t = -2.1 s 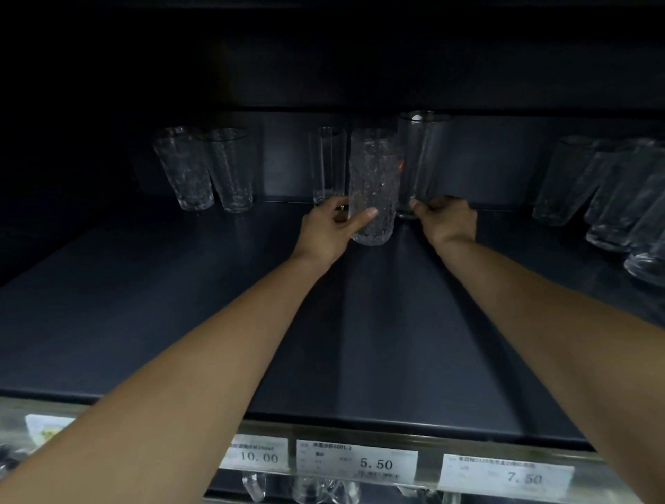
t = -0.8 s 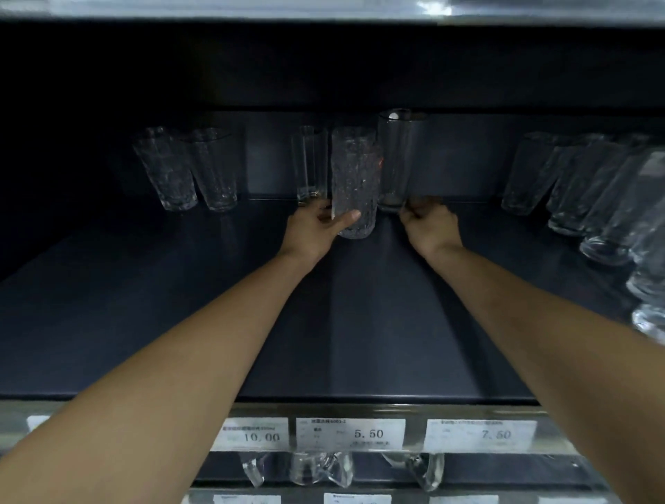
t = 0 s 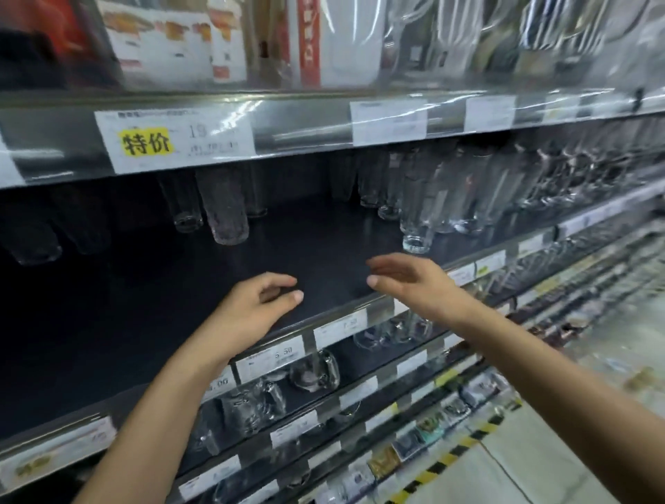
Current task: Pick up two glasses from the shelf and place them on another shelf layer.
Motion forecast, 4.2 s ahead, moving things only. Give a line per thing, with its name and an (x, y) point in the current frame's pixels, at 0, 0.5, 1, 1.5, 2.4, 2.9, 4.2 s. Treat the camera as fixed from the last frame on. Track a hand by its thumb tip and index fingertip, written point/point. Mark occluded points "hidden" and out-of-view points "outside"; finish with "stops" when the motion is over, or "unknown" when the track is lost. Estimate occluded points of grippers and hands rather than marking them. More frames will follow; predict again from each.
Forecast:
octagonal clear glass: (420, 215) (420, 215) (420, 215) (412, 217) (439, 212) (430, 305) outside
straight glass with white label: hidden (485, 195) (485, 195) (486, 196) (524, 190) (473, 253) (148, 337)
left hand: (300, 294)/(303, 281) (446, 266)/(447, 252) (456, 224)/(404, 210) (438, 228)/(402, 216) (467, 215)/(445, 203) (451, 277)/(404, 273) (10, 400)/outside
right hand: (367, 279)/(364, 265) (524, 278)/(516, 258) (522, 217)/(521, 208) (478, 212)/(485, 205) (500, 207)/(507, 195) (465, 267)/(436, 261) (122, 361)/(140, 332)

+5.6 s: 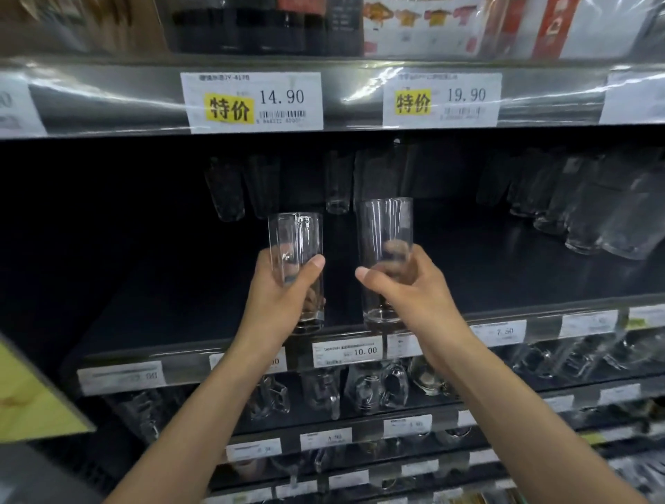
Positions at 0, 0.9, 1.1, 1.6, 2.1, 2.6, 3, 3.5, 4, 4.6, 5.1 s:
octagonal clear glass: (298, 270) (284, 269) stops
straight glass with white label: (386, 262) (357, 242) (352, 233) (347, 207) (347, 198) (346, 195) (345, 195) (343, 193) stops
left hand: (322, 256)/(302, 245) (308, 263)/(278, 243) (312, 268)/(280, 244) (309, 266)/(278, 243) (312, 270)/(281, 245) stops
right hand: (358, 267)/(381, 246) (329, 255)/(356, 236) (324, 245)/(353, 228) (327, 225)/(354, 217) (337, 219)/(357, 213) (340, 215)/(357, 210) (342, 214)/(357, 214) (342, 212)/(354, 216) (344, 213)/(353, 217) (344, 214)/(353, 217) (342, 215)/(349, 223)

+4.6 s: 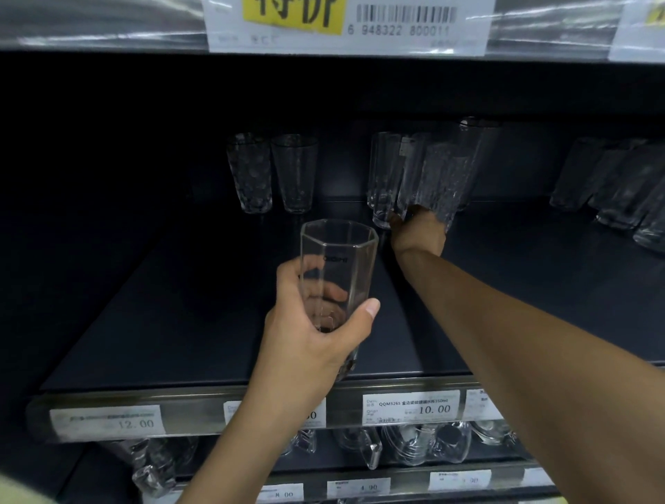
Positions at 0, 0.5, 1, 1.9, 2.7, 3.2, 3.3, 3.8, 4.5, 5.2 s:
octagonal clear glass: (338, 294) (334, 296) (342, 293) (346, 284) (397, 212) (398, 190) (398, 191) (398, 189) stops
straight glass with white label: (394, 184) (394, 184) (395, 183) (440, 233) (538, 211) (515, 185) (513, 182) (503, 173) (495, 171) (496, 170)
left hand: (376, 304)/(334, 261) (372, 302)/(332, 260) (379, 306)/(337, 261) (371, 286)/(333, 245) (415, 220)/(389, 189) (405, 198)/(384, 191) (404, 198)/(385, 193) (399, 197)/(382, 195) (397, 213)/(381, 198) (403, 211)/(389, 195)
right hand: (397, 212)/(405, 216) (394, 214)/(400, 223) (385, 210)/(402, 222) (419, 270)/(449, 262) (511, 233)/(522, 229) (500, 203)/(515, 202) (497, 200)/(513, 198) (503, 192)/(511, 188) (504, 190)/(508, 193) (504, 192)/(504, 208)

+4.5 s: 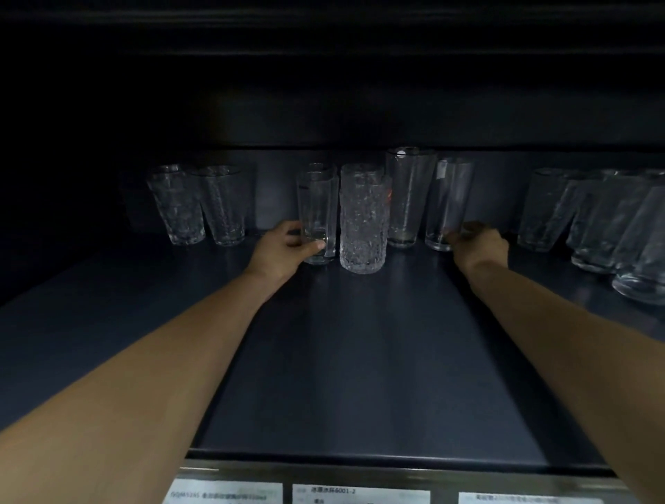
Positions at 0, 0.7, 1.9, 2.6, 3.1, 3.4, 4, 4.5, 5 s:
left hand: (321, 246)/(308, 231) (325, 245)/(316, 227) (313, 251)/(295, 221) (368, 331)/(382, 320) outside outside outside outside outside
right hand: (450, 225)/(461, 229) (452, 227)/(457, 245) (455, 229)/(458, 245) (645, 326)/(612, 321) unknown

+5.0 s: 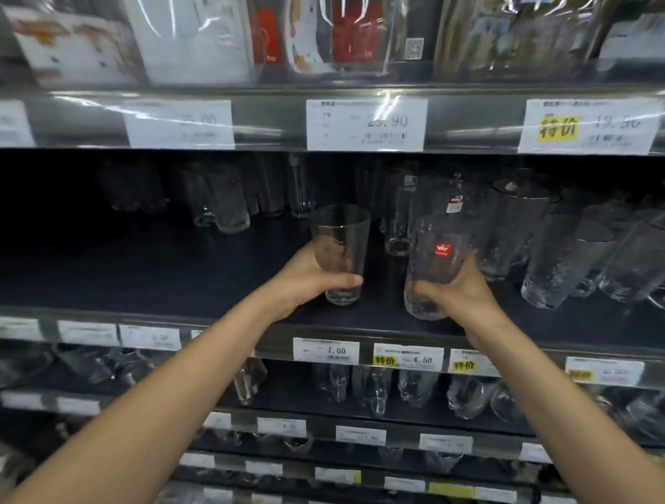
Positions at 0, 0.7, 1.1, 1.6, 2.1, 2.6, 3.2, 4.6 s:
tapered dimpled glass: (341, 254) (71, 294) outside outside (24, 244) (72, 238) (88, 218) (102, 199)
textured glass with red sticker: (435, 268) (240, 276) (109, 292) (98, 292) (165, 263) (230, 255) (209, 236) (225, 217)
left hand: (358, 283)/(351, 257) (91, 288)/(118, 270) outside outside/(12, 269) (32, 243)/(62, 231) (96, 252)/(82, 224) (110, 233)/(97, 218) (119, 210)/(111, 203)
right hand: (405, 281)/(436, 250) (195, 281)/(213, 251) (39, 295)/(90, 264) (5, 288)/(110, 263) (120, 257)/(147, 241) (183, 251)/(224, 234) (167, 246)/(201, 226) (182, 229)/(223, 217)

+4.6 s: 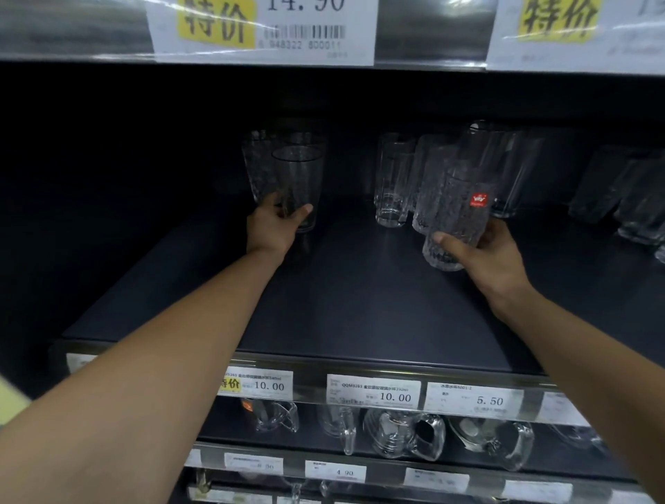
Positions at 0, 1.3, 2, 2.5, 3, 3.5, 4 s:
left hand: (309, 203)/(285, 194) (306, 202)/(284, 198) (302, 205)/(290, 207) (288, 239)/(290, 229) (539, 326)/(545, 310) unknown
right hand: (434, 233)/(462, 217) (435, 245)/(468, 221) (435, 242)/(465, 224) (441, 248)/(472, 232) outside unknown

